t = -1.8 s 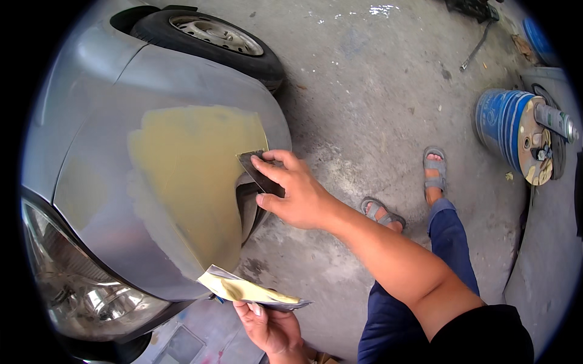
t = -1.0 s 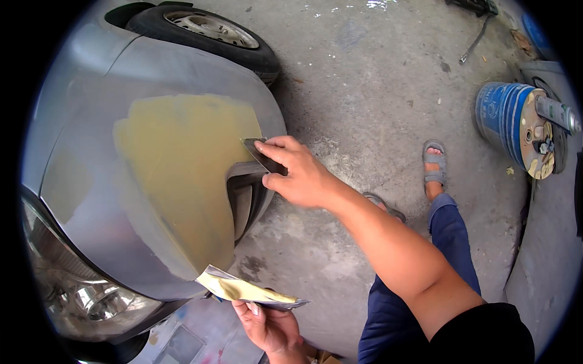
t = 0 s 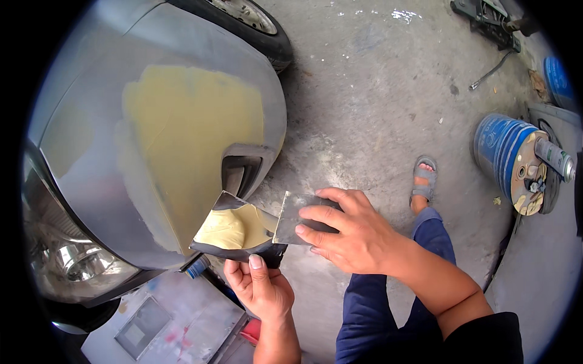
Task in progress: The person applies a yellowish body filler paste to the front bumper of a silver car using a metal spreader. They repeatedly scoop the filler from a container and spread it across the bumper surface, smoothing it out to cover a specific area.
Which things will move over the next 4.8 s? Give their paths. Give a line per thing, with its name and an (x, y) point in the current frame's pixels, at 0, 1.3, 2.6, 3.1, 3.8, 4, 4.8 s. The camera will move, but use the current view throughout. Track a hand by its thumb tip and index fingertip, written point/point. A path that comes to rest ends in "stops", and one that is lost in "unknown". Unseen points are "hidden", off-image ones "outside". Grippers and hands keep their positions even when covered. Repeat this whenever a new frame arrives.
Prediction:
small metal spreader: (305, 219) (271, 155) (302, 179) (304, 177) (275, 98) (286, 98) (279, 158)
metal plate with yellow filler: (239, 231) (263, 229) (266, 204) (253, 202) (280, 216) (280, 217) (274, 221)
left hand: (254, 263)/(236, 247) (267, 242)/(254, 231) (273, 222)/(258, 210) (271, 223)/(251, 213) (290, 234)/(271, 218) (288, 235)/(270, 219) (282, 239)/(265, 224)
right hand: (321, 249)/(307, 225) (268, 174)/(269, 143) (310, 196)/(300, 178) (315, 187)/(302, 175) (285, 112)/(275, 95) (292, 110)/(280, 96) (278, 177)/(277, 155)

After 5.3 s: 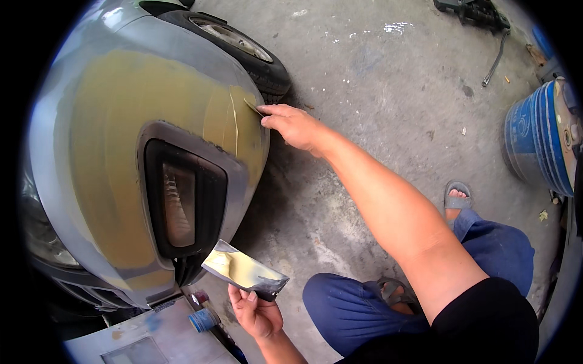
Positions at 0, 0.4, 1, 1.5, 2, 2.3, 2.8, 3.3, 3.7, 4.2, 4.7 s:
small metal spreader: (258, 111) (265, 181) (268, 139) (268, 136) (264, 153) (278, 146) (270, 158) (271, 155) (284, 224) (278, 224) (275, 212)
metal plate with yellow filler: (245, 270) (244, 269) (245, 264) (244, 262) (243, 263) (240, 261) (241, 265) (241, 259) (249, 230) (233, 236) (227, 228)
left hand: (254, 296)/(233, 272) (254, 295)/(233, 272) (255, 291)/(234, 267) (253, 289)/(232, 264) (253, 291)/(233, 266) (251, 290)/(229, 264) (250, 291)/(229, 266) (250, 284)/(228, 261) (255, 255)/(235, 233) (250, 263)/(231, 243) (239, 261)/(223, 241)
right hand: (265, 125)/(264, 110) (269, 190)/(266, 167) (276, 145)/(268, 128) (277, 141)/(268, 125) (264, 168)/(263, 147) (282, 160)/(276, 142) (278, 164)/(271, 148) (272, 163)/(270, 149) (300, 231)/(278, 215) (298, 243)/(282, 230) (290, 233)/(276, 222)

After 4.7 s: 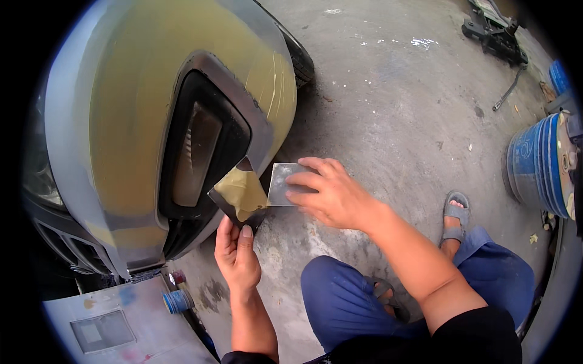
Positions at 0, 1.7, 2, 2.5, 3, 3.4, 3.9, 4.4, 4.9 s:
small metal spreader: (293, 185) (277, 159) (279, 173) (281, 160) (296, 79) (303, 123) (297, 142) (271, 173) (286, 147)
metal plate with yellow filler: (240, 195) (178, 199) (177, 199) (175, 198) (173, 208) (173, 211) (176, 207) (180, 197) (178, 193)
left hand: (246, 231)/(232, 208) (180, 221)/(167, 203) (178, 221)/(165, 204) (177, 221)/(163, 202) (176, 228)/(162, 210) (177, 231)/(164, 212) (178, 228)/(166, 209) (182, 218)/(170, 200) (179, 219)/(168, 198)
right hand: (305, 209)/(293, 194) (273, 173)/(278, 154) (283, 183)/(280, 167) (285, 169)/(279, 157) (302, 92)/(295, 82) (311, 126)/(300, 119) (303, 150)/(295, 140) (271, 185)/(273, 170) (288, 159)/(287, 147)

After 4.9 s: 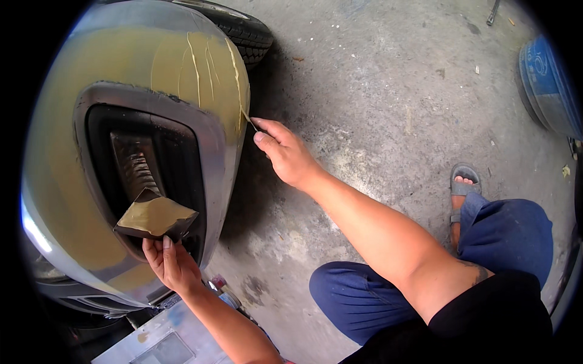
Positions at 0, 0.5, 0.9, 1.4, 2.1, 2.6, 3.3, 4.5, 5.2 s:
small metal spreader: (252, 125) (254, 154) (278, 161) (270, 120) (230, 57) (237, 129) (271, 179) (223, 158) (200, 35)
metal plate with yellow filler: (156, 217) (190, 209) (206, 190) (179, 194) (219, 235) (213, 239) (209, 222) (216, 217) (202, 234)
left hand: (165, 244)/(148, 226) (204, 237)/(182, 217) (219, 222)/(195, 199) (204, 230)/(177, 212) (235, 261)/(211, 242) (230, 266)/(205, 246) (224, 251)/(201, 226) (227, 248)/(207, 220) (219, 266)/(193, 240)
right hand: (258, 139)/(256, 124) (274, 176)/(254, 151) (296, 185)/(283, 166) (286, 139)/(274, 117) (237, 64)/(234, 58) (237, 152)/(236, 119) (290, 191)/(268, 170) (251, 197)/(227, 169) (206, 45)/(213, 39)

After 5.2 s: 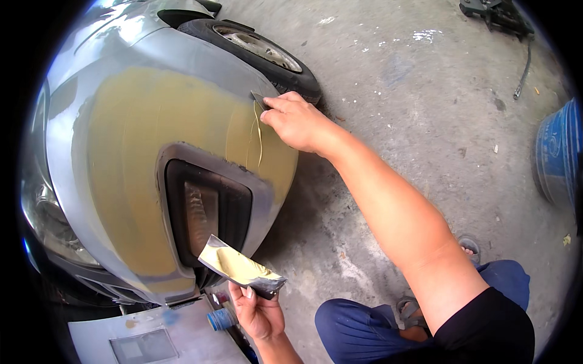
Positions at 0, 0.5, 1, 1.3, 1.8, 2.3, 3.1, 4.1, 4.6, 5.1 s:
small metal spreader: (261, 102) (257, 207) (291, 137) (258, 104) (246, 205) (307, 138) (267, 206) (288, 176) (285, 227) (281, 167)
left hand: (250, 293)/(231, 270) (249, 295)/(232, 271) (248, 295)/(228, 269) (248, 302)/(229, 278) (246, 300)/(229, 277) (245, 297)/(226, 271) (246, 299)/(229, 275) (250, 297)/(233, 272) (255, 287)/(242, 263) (258, 293)/(242, 270)
right hand: (266, 117)/(270, 105) (258, 230)/(259, 193) (293, 160)/(290, 132) (257, 110)/(262, 96) (246, 231)/(248, 189) (307, 158)/(306, 136) (268, 225)/(271, 189) (286, 196)/(289, 169) (290, 251)/(283, 224) (291, 193)/(278, 166)

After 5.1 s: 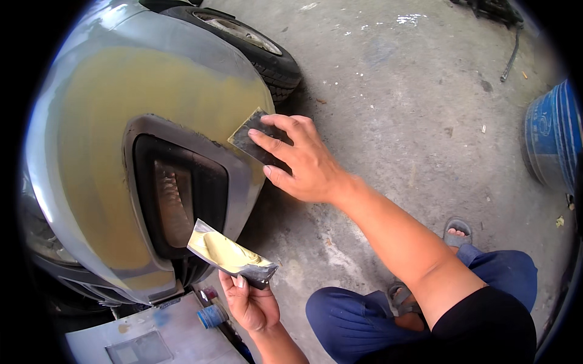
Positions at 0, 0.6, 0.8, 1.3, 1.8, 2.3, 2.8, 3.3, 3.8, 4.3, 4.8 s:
small metal spreader: (261, 142) (270, 179) (269, 200) (289, 193) (264, 194) (289, 239) (279, 91) (277, 133) (271, 202) (297, 142) (278, 129)
metal plate with yellow filler: (230, 255) (230, 262) (230, 265) (223, 258) (224, 267) (229, 250) (224, 256) (225, 257) (231, 250) (231, 238) (225, 248)
right hand: (271, 170)/(257, 140) (273, 202)/(265, 180) (273, 222)/(266, 200) (298, 216)/(292, 194) (261, 217)/(264, 189) (304, 248)/(286, 235) (285, 102)/(283, 93) (281, 148)/(278, 130) (281, 218)/(274, 199) (308, 160)/(303, 146) (286, 146)/(280, 133)

